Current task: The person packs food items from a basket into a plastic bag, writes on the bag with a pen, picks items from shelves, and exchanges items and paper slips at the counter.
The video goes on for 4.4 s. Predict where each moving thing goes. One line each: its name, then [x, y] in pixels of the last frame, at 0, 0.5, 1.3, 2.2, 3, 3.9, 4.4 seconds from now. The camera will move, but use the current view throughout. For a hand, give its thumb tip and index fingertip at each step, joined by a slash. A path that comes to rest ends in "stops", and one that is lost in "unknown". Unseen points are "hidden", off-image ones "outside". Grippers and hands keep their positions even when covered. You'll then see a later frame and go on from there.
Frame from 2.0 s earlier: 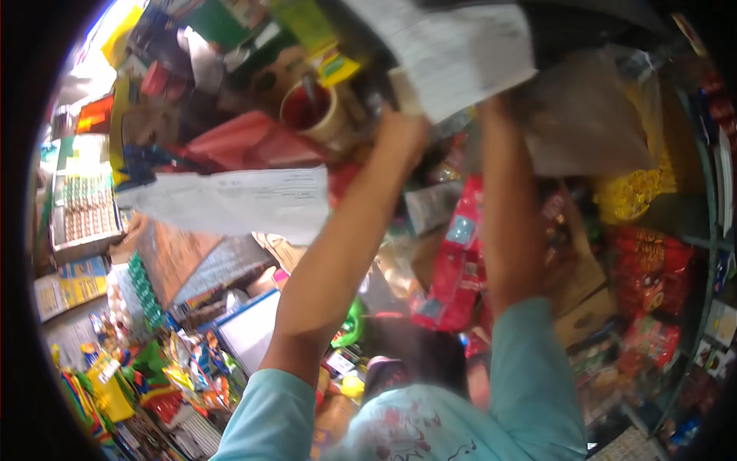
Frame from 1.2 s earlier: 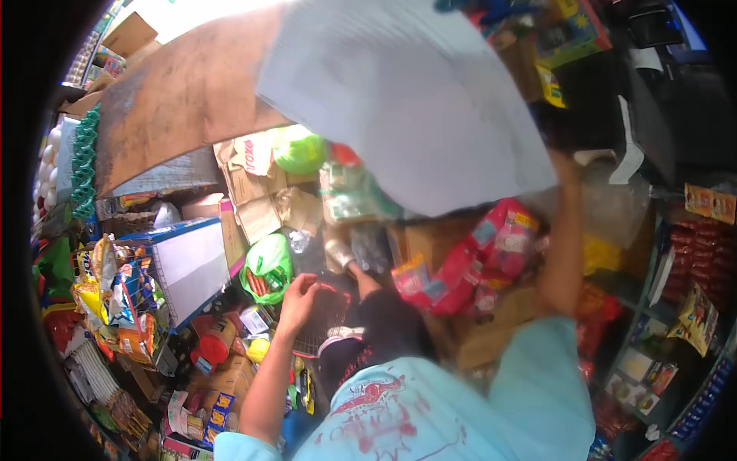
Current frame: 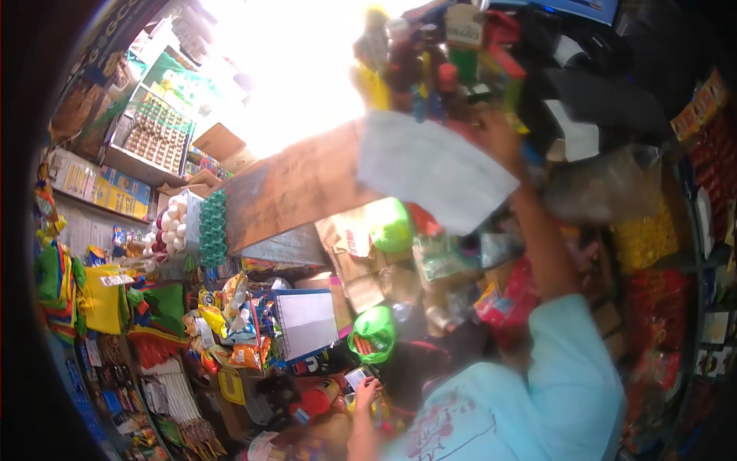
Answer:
blue-grey marker pen: hidden [366, 313] [361, 334] [368, 299] stops
left hand: [376, 379]/[374, 377] [350, 380]/[348, 367] [395, 445]/[399, 444] [358, 330]/[356, 333] stops
right hand: [480, 131]/[481, 115] [337, 333]/[341, 329] [353, 338]/[361, 342] [365, 301]/[366, 303] [364, 309]/[366, 310] stops

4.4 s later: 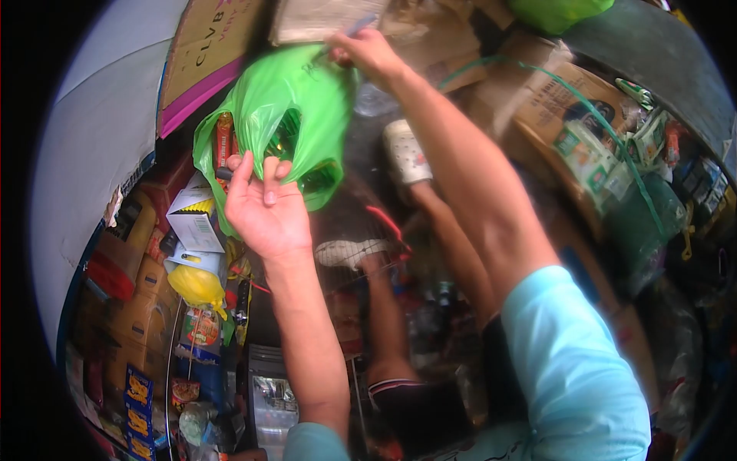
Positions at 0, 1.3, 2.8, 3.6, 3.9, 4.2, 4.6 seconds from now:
blue-grey marker pen: [349, 37] [349, 46] [314, 371] [383, 352] outside hidden hidden
green plastic bag of groceries: [279, 129] [277, 130] [288, 114] stops
wire basket with red trim: [340, 240] [340, 240] [340, 240] [331, 331] outside outside [328, 453]
left hand: [249, 156]/[236, 163] [238, 161]/[241, 159] [333, 393]/[330, 373] [303, 396]/[297, 396] outside outside outside
right hand: [331, 41]/[331, 49] [335, 51]/[335, 58] [314, 388]/[311, 381] [371, 352]/[374, 349] outside unknown

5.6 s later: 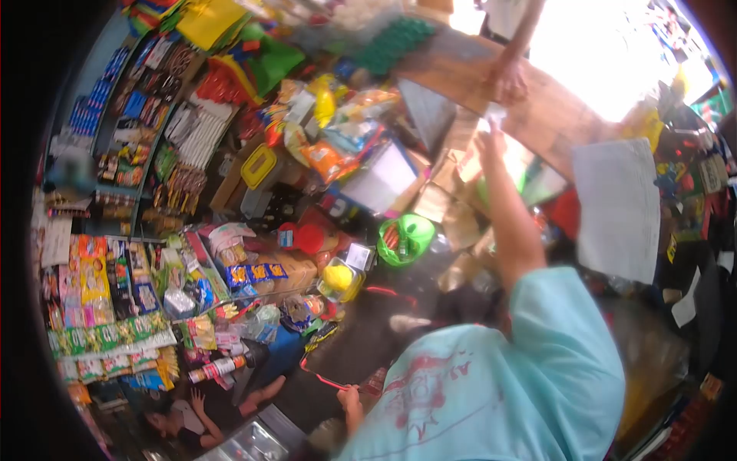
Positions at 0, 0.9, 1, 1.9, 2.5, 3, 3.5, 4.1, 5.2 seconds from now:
wire basket with red trim: [363, 340] [359, 390] [354, 396] [317, 424] [310, 432] [311, 433] [311, 439] [320, 452] hidden
small white paper slip: [494, 118] [245, 386] [243, 397] [242, 418] [267, 442] [269, 441] [234, 427] hidden hidden
left hand: [355, 385]/[350, 385] [358, 424]/[359, 424] [355, 427]/[357, 427] [345, 432]/[344, 435] [322, 435]/[323, 435] [317, 437]/[318, 437] [317, 438]/[318, 440] [303, 454]/[309, 452] [373, 438]/[380, 436]
right hand: [489, 122]/[489, 126] [256, 373]/[257, 367] [252, 386]/[253, 380] [241, 412]/[243, 411] [264, 443]/[266, 441] [266, 445]/[265, 441] [279, 442]/[280, 436] [299, 455]/[302, 458] [318, 421]/[319, 420]

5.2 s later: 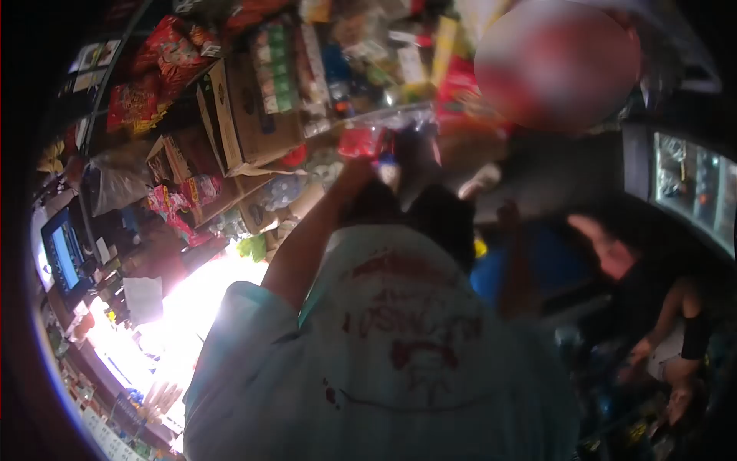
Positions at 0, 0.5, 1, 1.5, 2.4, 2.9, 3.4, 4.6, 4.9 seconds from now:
bunch of small cigarette packs: hidden hidden [345, 33] [315, 92] [287, 93] [281, 120] [287, 107] [298, 39] [301, 76]
red and white cigarette carton: hidden outside outside outside outside outside [322, 80] outside outside
left hand: [378, 172]/[376, 160] [344, 64]/[335, 57] [355, 48]/[327, 31] [312, 99]/[294, 83] [275, 89]/[287, 85] [281, 121]/[290, 114] [283, 115]/[290, 102] [289, 27]/[301, 27] [278, 67]/[298, 65]
right hand: [497, 210]/[496, 207] [403, 179]/[407, 169] [397, 161]/[402, 153] [317, 87]/[333, 69] [369, 32]/[389, 31] outside/[392, 10] [344, 84]/[366, 72] [377, 88]/[378, 84] [314, 56]/[329, 56]

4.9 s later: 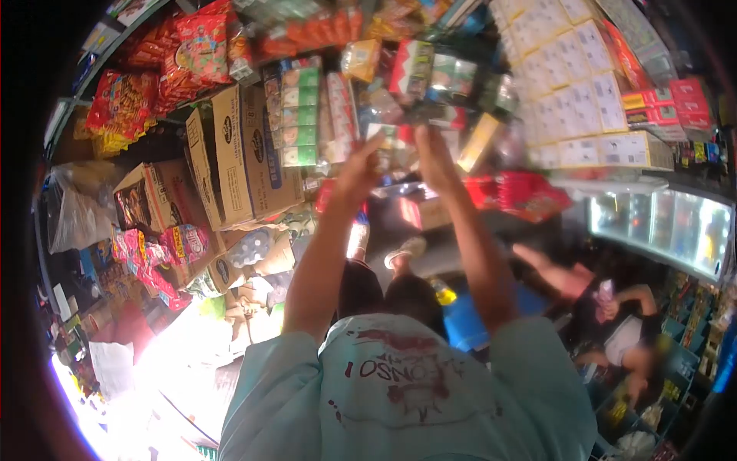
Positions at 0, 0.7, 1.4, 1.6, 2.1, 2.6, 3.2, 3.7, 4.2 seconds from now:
bunch of small cigarette packs: [394, 148] [343, 193] [364, 118] [359, 118] [332, 248] [361, 193] [396, 200] [348, 169] [444, 165]
yellow cigarette carton in clear wrap: hidden hidden hidden hidden [501, 105] [457, 137] [453, 169] [441, 163] [482, 132]
yellow cigarette pack: hidden hidden hidden hidden hidden hidden hidden [469, 181] [458, 274]
left hand: [380, 133]/[391, 135] [331, 206]/[334, 204] [351, 149]/[361, 127] [350, 135]/[361, 114] [313, 256]/[332, 239] [341, 202]/[356, 193] [392, 224]/[410, 177] [328, 187]/[346, 160] [432, 160]/[448, 151]
right hand: [416, 134]/[413, 133] [439, 91]/[444, 88] [436, 84]/[436, 78] [414, 124]/[410, 109] [479, 120]/[497, 113] [500, 162]/[522, 133] [466, 170]/[475, 160] [498, 186]/[483, 170] [470, 291]/[479, 259]

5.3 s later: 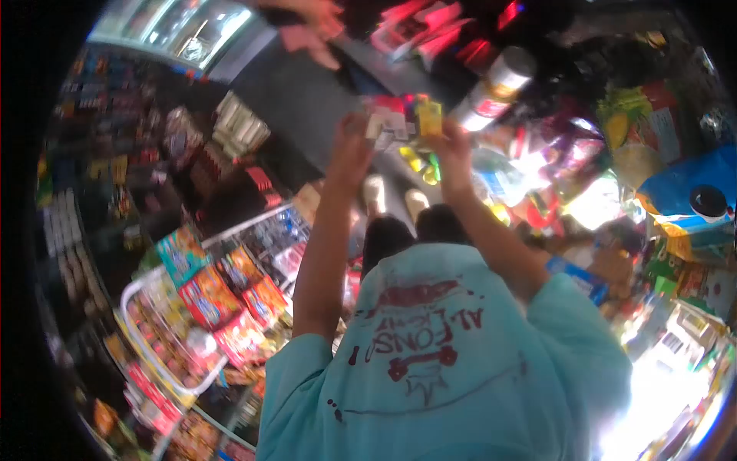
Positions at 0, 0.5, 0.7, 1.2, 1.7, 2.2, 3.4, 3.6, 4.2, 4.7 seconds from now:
bunch of small cigarette packs: [389, 120] [411, 80] [415, 82] [418, 84] [418, 84] hidden hidden hidden hidden hidden
yellow cigarette pack: [430, 119] [443, 96] [442, 100] [441, 106] [441, 106] hidden hidden hidden hidden hidden
left hand: [376, 133]/[366, 109] [401, 65]/[408, 66] [402, 68]/[405, 70] [372, 82]/[378, 85] [318, 209]/[317, 210] [459, 258]/[457, 252] [496, 302]/[497, 298] [505, 309]/[505, 303] [487, 288]/[485, 282] [478, 295]/[477, 289]
right hand: [430, 137]/[435, 121] [433, 106]/[454, 101] [430, 107]/[453, 106] [424, 136]/[445, 127] [448, 273]/[449, 278] [486, 315]/[485, 312] [493, 354]/[487, 353] [566, 437]/[575, 430] outside outside

